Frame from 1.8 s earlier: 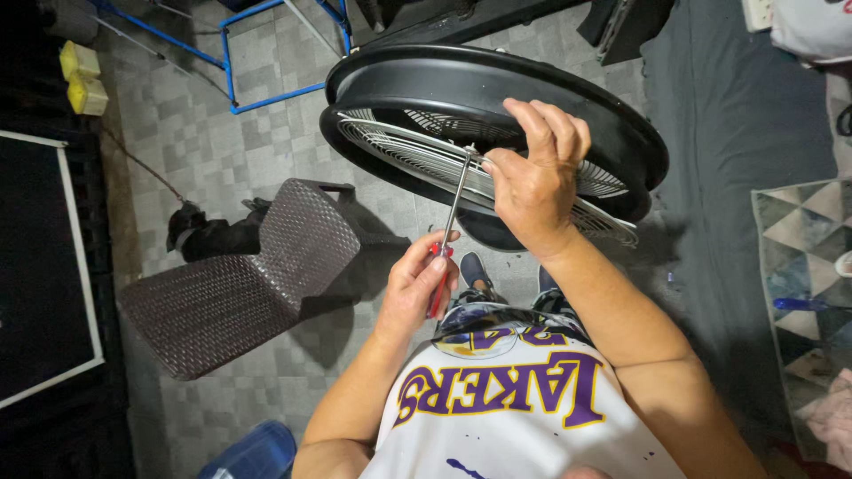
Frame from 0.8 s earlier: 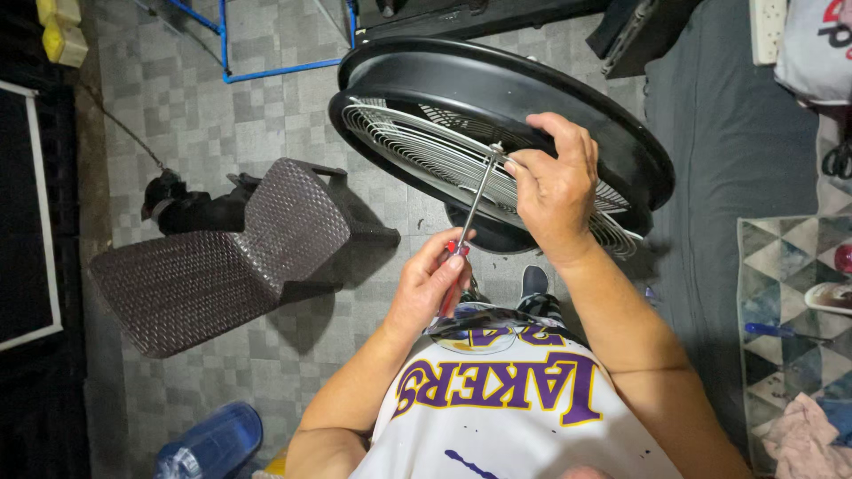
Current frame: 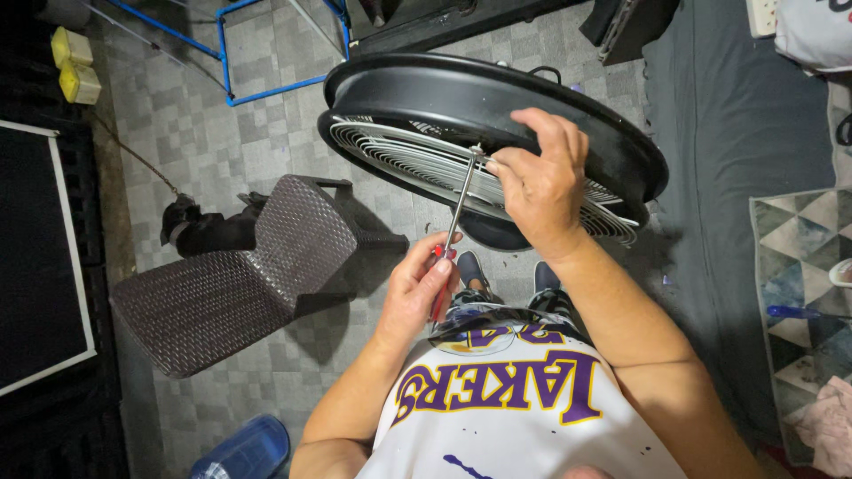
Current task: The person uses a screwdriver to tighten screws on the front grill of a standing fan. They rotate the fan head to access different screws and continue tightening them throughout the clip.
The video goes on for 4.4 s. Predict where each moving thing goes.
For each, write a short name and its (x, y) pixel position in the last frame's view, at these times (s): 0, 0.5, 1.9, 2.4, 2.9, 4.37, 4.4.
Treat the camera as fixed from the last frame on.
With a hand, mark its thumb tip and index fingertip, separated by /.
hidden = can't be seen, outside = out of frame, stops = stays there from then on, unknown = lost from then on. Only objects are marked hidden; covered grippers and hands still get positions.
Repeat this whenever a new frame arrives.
red-handled screwdriver: (449, 242) (450, 236) (443, 235) (446, 232) (447, 229) (449, 219) (449, 220)
round silver wire fan grille: (474, 182) (468, 177) (457, 200) (471, 191) (471, 190) (454, 205) (453, 206)
black standing fan: (494, 140) (494, 137) (494, 137) (494, 137) (494, 137) (460, 156) (459, 157)
left hand: (446, 263)/(456, 239) (450, 257)/(453, 230) (445, 255)/(448, 227) (447, 250)/(454, 225) (452, 246)/(456, 221) (455, 237)/(449, 209) (456, 238)/(450, 209)
right hand: (493, 167)/(499, 159) (523, 171)/(503, 154) (520, 171)/(517, 167) (526, 170)/(526, 168) (524, 166)/(525, 160) stops

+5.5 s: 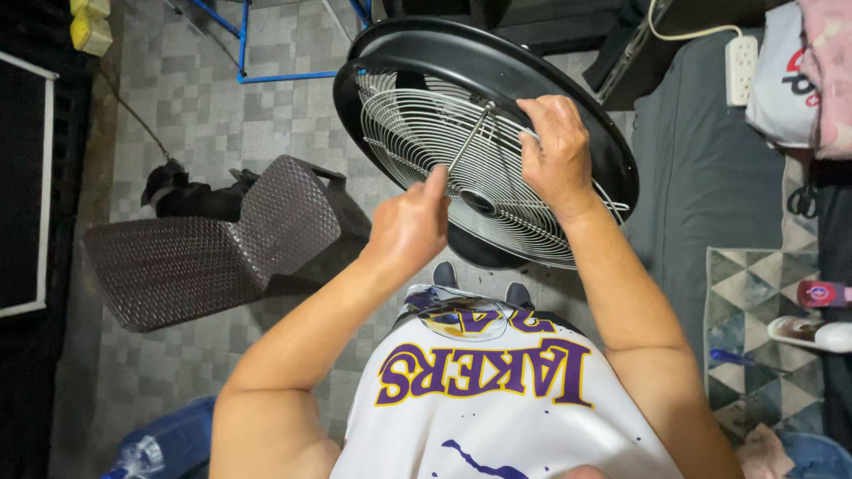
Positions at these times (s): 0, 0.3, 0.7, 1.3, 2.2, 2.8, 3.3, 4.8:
left hand: (443, 203)/(440, 178) (452, 201)/(446, 164) (452, 201)/(462, 173) (456, 197)/(467, 171) (447, 187)/(465, 157) (453, 183)/(466, 152) (458, 180)/(447, 171) (459, 190)/(464, 172)
right hand: (526, 134)/(522, 104) (505, 127)/(532, 111) (509, 125)/(529, 110) (510, 121)/(531, 115) (515, 116)/(535, 113) (514, 117)/(532, 113) (511, 115)/(534, 111) (514, 134)/(503, 109)

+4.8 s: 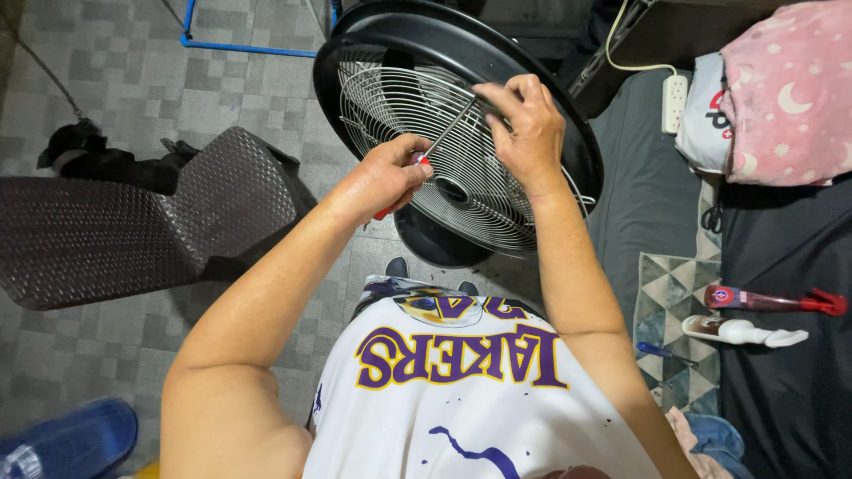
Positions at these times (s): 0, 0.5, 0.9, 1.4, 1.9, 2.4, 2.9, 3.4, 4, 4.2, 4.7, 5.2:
red-handled screwdriver: (425, 156) (438, 166) (433, 163) (433, 151) (434, 159) (436, 156) (435, 159) (437, 156) (443, 144) (441, 161) (440, 159) (445, 151)
round silver wire fan grille: (458, 164) (463, 170) (461, 169) (462, 171) (465, 169) (471, 173) (469, 170) (467, 168) (465, 169) (467, 171) (469, 171) (474, 173)
black standing fan: (459, 126) (464, 131) (464, 132) (466, 132) (471, 131) (477, 135) (474, 132) (473, 130) (470, 131) (471, 132) (473, 135) (481, 135)
left hand: (431, 170)/(437, 152) (433, 171)/(452, 152) (441, 180)/(446, 153) (423, 178)/(421, 150) (436, 176)/(447, 136) (432, 184)/(447, 132) (442, 186)/(436, 133) (439, 173)/(449, 129) (429, 177)/(449, 133) (448, 183)/(455, 139) (444, 184)/(456, 126) (435, 179)/(461, 121)
right hand: (490, 118)/(482, 90) (488, 105)/(506, 97) (490, 102)/(506, 94) (487, 102)/(504, 94) (487, 104)/(505, 97) (491, 105)/(507, 97) (492, 101)/(508, 94) (489, 97)/(506, 92) (491, 98)/(507, 91) (494, 96)/(510, 90) (493, 97)/(511, 93) (500, 96)/(517, 89)

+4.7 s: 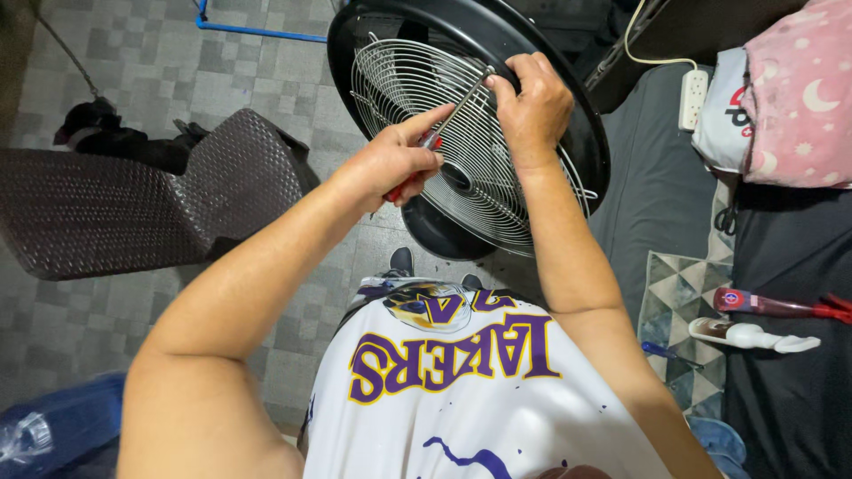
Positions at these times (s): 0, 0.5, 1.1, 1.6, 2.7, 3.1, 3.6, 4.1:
red-handled screwdriver: (435, 137) (441, 131) (443, 136) (426, 128) (397, 185) (397, 201) (372, 187) (371, 181)
round silver wire fan grille: (465, 152) (470, 154) (469, 154) (467, 148) (436, 105) (432, 128) (427, 125) (426, 125)
black standing fan: (470, 114) (478, 115) (476, 117) (473, 111) (420, 65) (406, 77) (414, 86) (408, 86)
left hand: (439, 162)/(452, 104) (430, 159)/(458, 99) (441, 171)/(455, 114) (413, 158)/(423, 81) (380, 155)/(384, 161) (377, 180)/(380, 182) (362, 168)/(366, 171) (366, 164)/(368, 168)
right hand: (492, 75)/(509, 72) (499, 74)/(516, 67) (497, 79)/(515, 70) (494, 76)/(515, 70) (510, 59)/(524, 49) (483, 57)/(503, 49) (490, 58)/(511, 52) (484, 62)/(502, 54)

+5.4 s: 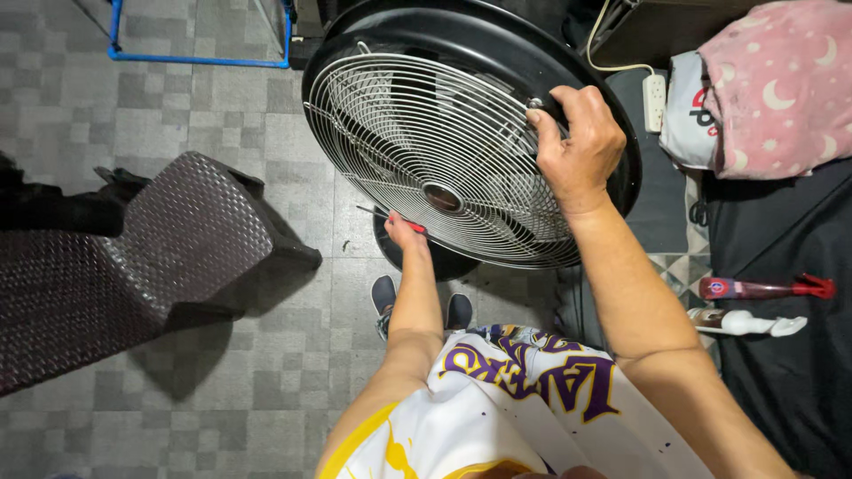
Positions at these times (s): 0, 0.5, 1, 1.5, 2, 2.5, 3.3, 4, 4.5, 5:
left hand: (387, 206)/(390, 205) (391, 204)/(390, 200) (389, 211)/(392, 208) (391, 210)/(394, 206) (392, 214)/(396, 209) (389, 212)/(391, 209) (397, 194)/(401, 191) (390, 211)/(395, 205) stops

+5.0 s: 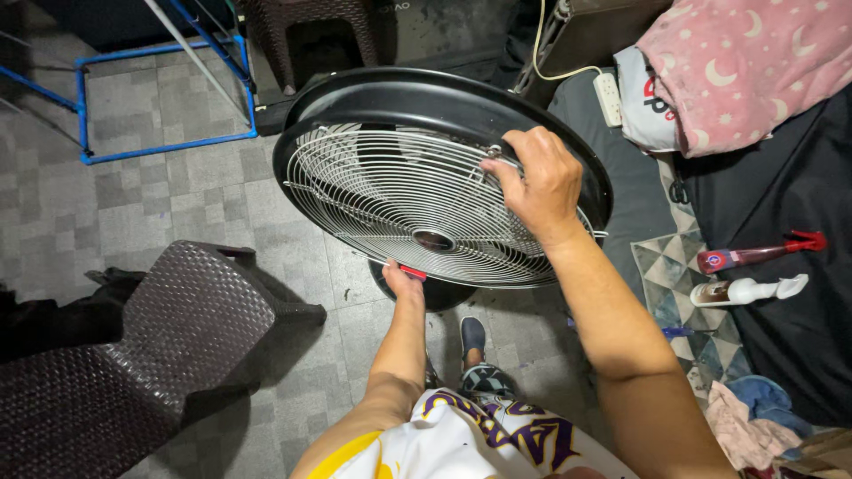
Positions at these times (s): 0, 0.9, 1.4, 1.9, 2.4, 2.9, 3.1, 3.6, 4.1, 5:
red-handled screwdriver: (402, 269) (352, 291) (450, 232) (450, 226) (450, 224) (453, 220) (453, 223) (442, 222) (443, 218) (450, 219)
round silver wire fan grille: (431, 210) (445, 210) (459, 215) stops
black standing fan: (443, 178) (458, 177) (475, 184) (480, 182) (479, 182) (473, 180) stops
left hand: (385, 255)/(390, 248) (347, 275)/(353, 277) (452, 252)/(448, 227) (454, 243)/(453, 221) (455, 243)/(447, 213) (450, 230)/(455, 210) (454, 237)/(455, 213) (443, 237)/(444, 212) (444, 234)/(446, 209) (463, 241)/(455, 190)

